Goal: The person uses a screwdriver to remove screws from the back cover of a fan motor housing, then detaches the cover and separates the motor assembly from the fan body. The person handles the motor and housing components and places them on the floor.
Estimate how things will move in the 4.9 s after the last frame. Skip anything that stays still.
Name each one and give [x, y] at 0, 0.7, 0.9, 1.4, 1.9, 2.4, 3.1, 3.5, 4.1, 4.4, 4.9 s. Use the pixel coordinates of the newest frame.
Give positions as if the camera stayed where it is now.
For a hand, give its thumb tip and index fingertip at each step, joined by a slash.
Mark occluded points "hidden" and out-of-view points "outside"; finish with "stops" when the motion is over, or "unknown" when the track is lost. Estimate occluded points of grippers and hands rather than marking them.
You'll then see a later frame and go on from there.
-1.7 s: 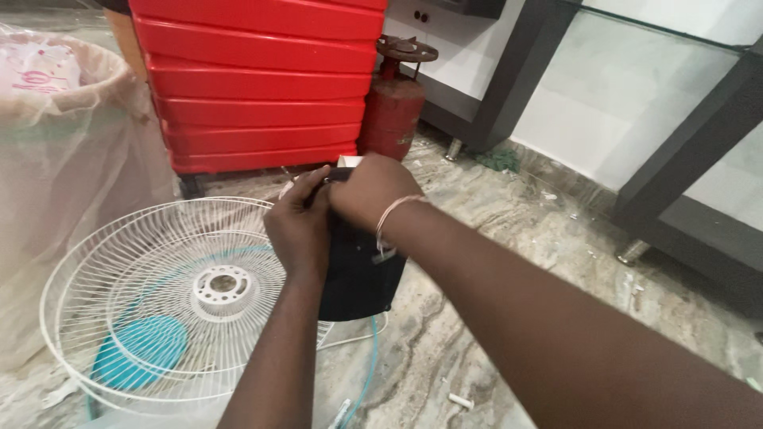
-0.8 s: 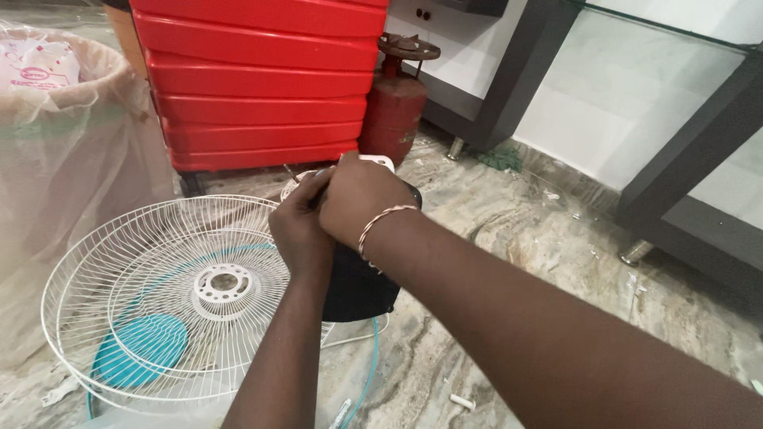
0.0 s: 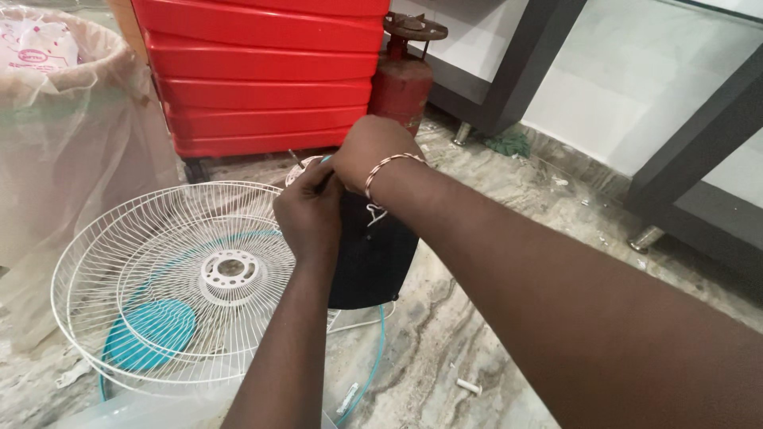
turquoise table fan body with motor: [364, 244] [356, 249] [359, 251] [362, 247] [359, 239] [362, 239] [375, 236] [398, 239] [417, 267] [428, 249] [394, 227]
yellow-handled screwdriver: hidden hidden hidden hidden hidden hidden [409, 176] [473, 257] [467, 249] [460, 233] [417, 179]
left hand: [337, 174]/[332, 158] [335, 173]/[330, 154] [337, 171]/[332, 152] [342, 176]/[335, 155] [345, 177]/[337, 153] [346, 175]/[330, 149] [366, 179]/[348, 157] [397, 194]/[383, 170] [434, 223]/[430, 203] [423, 209]/[429, 191] [382, 169]/[378, 150]
right hand: [335, 166]/[356, 161] [345, 171]/[355, 169] [345, 168]/[356, 168] [357, 173]/[370, 173] [355, 176]/[376, 170] [365, 182]/[371, 177] [393, 196]/[400, 205] [462, 264]/[454, 261] [462, 254]/[451, 247] [460, 245]/[463, 229] [416, 184]/[414, 168]

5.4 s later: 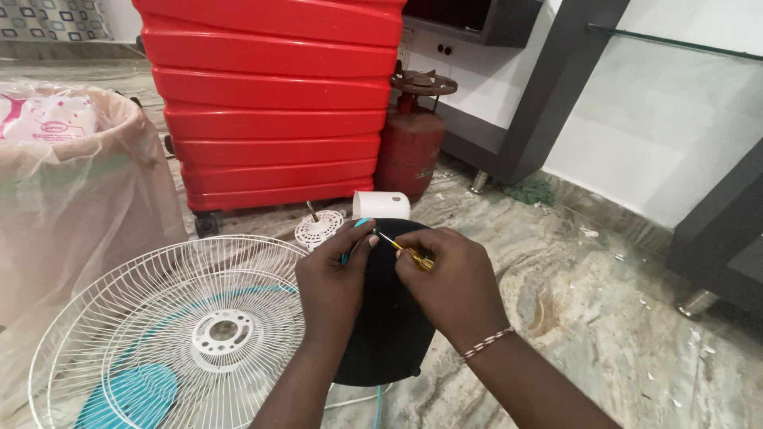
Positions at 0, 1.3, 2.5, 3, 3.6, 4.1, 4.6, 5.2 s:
turquoise table fan body with motor: [384, 304] [380, 311] [401, 310] [417, 323] [382, 331] [388, 307] [419, 304] [471, 337]
yellow-handled screwdriver: [408, 251] [387, 250] [392, 260] [477, 310] [505, 312] [509, 314] [515, 302] [495, 323]
left hand: [372, 240]/[367, 220] [370, 243]/[362, 222] [381, 249]/[375, 229] [424, 268]/[417, 251] [472, 311]/[476, 289] [446, 349]/[426, 319] [480, 345]/[459, 303] [521, 389]/[515, 368]
right hand: [403, 257]/[403, 240] [390, 247]/[394, 240] [403, 235]/[399, 246] [459, 312]/[454, 301] [485, 309]/[486, 293] [487, 318]/[484, 298] [495, 307]/[496, 290] [489, 333]/[486, 315]

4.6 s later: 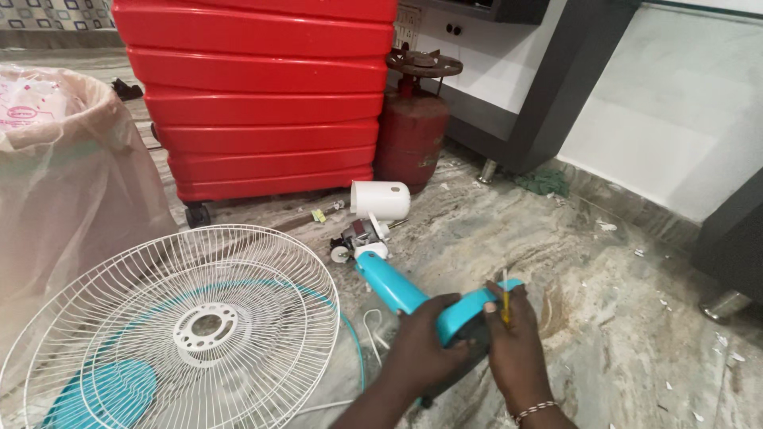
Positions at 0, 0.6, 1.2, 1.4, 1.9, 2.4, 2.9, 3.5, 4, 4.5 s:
turquoise table fan body with motor: [408, 300] [465, 336] [499, 300] [499, 300] [528, 303] [532, 312] [541, 310] [551, 362] [556, 403] [557, 394]
yellow-handled screwdriver: [505, 304] [484, 325] [405, 384] [380, 403] hidden hidden hidden [351, 409] stops
white plastic motor cover: [380, 200] [380, 200] [380, 200] [380, 200] [380, 200] [380, 200] [387, 209] [379, 295] [375, 351] [437, 411]
left hand: [471, 347]/[451, 300] [516, 394]/[512, 370] [409, 368]/[410, 369] [375, 361]/[361, 365] [364, 355]/[351, 356] [382, 240]/[365, 229] [386, 220]/[378, 211] [382, 270]/[376, 261] [419, 357]/[413, 325] [407, 399]/[414, 330]
right hand: [491, 305]/[493, 286] [484, 332]/[482, 313] [409, 400]/[405, 367] [402, 400]/[406, 366] [455, 298]/[471, 261] [455, 309]/[472, 283] [459, 304]/[476, 285] [476, 358]/[491, 331] [476, 386]/[491, 363] [480, 378]/[491, 359]

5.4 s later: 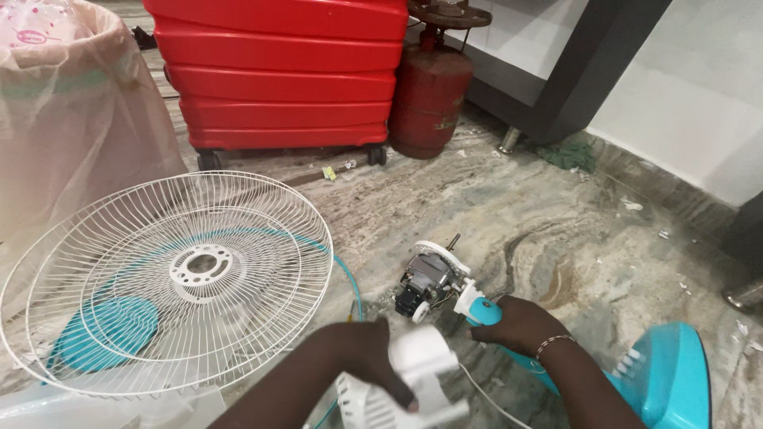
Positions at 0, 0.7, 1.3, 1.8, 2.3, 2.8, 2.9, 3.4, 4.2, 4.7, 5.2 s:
turquoise table fan body with motor: [536, 357] [555, 338] [565, 325] [577, 330] [569, 341] [573, 340] [575, 344] [572, 351] [511, 345] [518, 342] [533, 348]
white plastic motor cover: [399, 381] [395, 259] [391, 253] [392, 263] [396, 278] [411, 278] stops
left hand: [406, 408]/[378, 328] [416, 307]/[360, 247] [425, 299]/[357, 250] [433, 302]/[363, 255] [440, 285]/[395, 237] [424, 269]/[387, 232] [426, 267]/[390, 228] [438, 256]/[391, 195] [426, 253]/[381, 169] [432, 259]/[391, 169] [431, 269]/[393, 188]
right hand: [474, 336]/[495, 320] [503, 290]/[533, 271] [474, 278]/[502, 248] [474, 292]/[491, 252] [470, 303]/[495, 259] [474, 311]/[490, 255] [476, 311]/[492, 258] [486, 301]/[505, 254] [451, 309]/[467, 231] [466, 316]/[478, 291] [469, 330]/[483, 294]

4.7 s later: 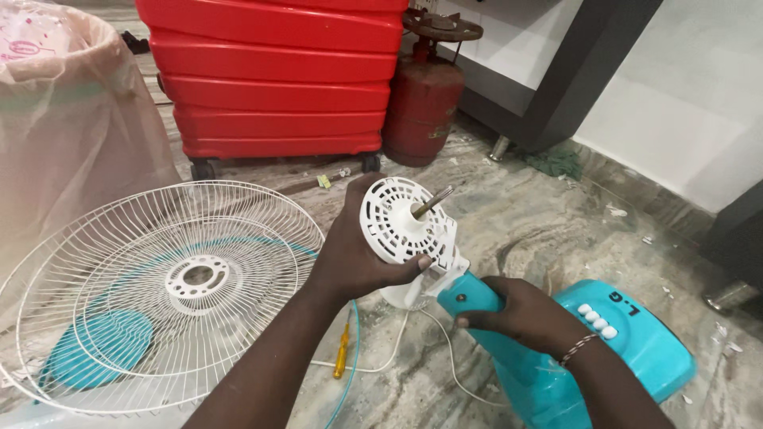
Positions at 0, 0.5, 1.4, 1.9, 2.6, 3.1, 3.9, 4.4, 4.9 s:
turquoise table fan body with motor: [507, 346] [520, 352] [539, 341] [530, 354] [594, 325] [619, 352] [588, 361] [590, 384] [597, 378]
white plastic motor cover: [403, 290] [403, 290] [403, 290] [403, 290] [516, 216] [534, 251] [514, 260] [535, 278] [514, 267]
left hand: [423, 266]/[382, 179] [422, 276]/[384, 197] [376, 206]/[398, 205] [418, 279]/[423, 229] [487, 252]/[488, 194] [478, 252]/[445, 231] [449, 283]/[457, 265] [464, 296]/[459, 272] [466, 302]/[429, 237]
right hand: [457, 321]/[468, 296] [459, 335]/[472, 299] [429, 269]/[480, 205] [452, 274]/[500, 223] [557, 233]/[597, 215] [565, 239]/[603, 216] [508, 248]/[556, 212] [482, 262]/[524, 226] [461, 284]/[493, 244]

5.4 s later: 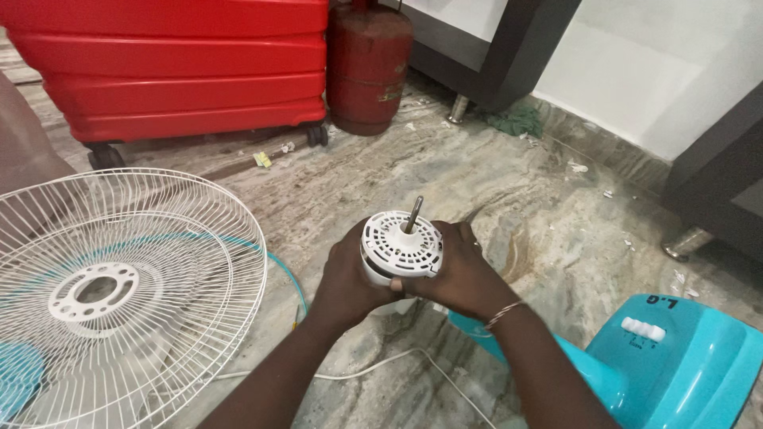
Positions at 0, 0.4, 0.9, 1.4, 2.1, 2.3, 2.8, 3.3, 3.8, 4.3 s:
turquoise table fan body with motor: [548, 357] [545, 356] [540, 349] [525, 350] [537, 353] [496, 348] [512, 338] stops
white plastic motor cover: [391, 276] [389, 287] [388, 286] [376, 291] [383, 294] [377, 294] [357, 288] [358, 290] [358, 288] [352, 295]
left hand: [411, 290]/[387, 223] [409, 294]/[356, 215] [417, 290]/[385, 223] [415, 286]/[384, 223] [407, 289]/[365, 230] [398, 289]/[357, 234] [376, 282]/[338, 230] [374, 284]/[336, 227] [385, 257]/[350, 200] [395, 256]/[358, 219]
right hand: [396, 285]/[429, 223] [384, 284]/[419, 213] [383, 275]/[426, 211] [381, 280]/[425, 213] [388, 293]/[406, 235] [412, 301]/[425, 236] [378, 290]/[400, 239] [381, 293]/[388, 250] [381, 291]/[395, 234] [372, 295]/[392, 235]

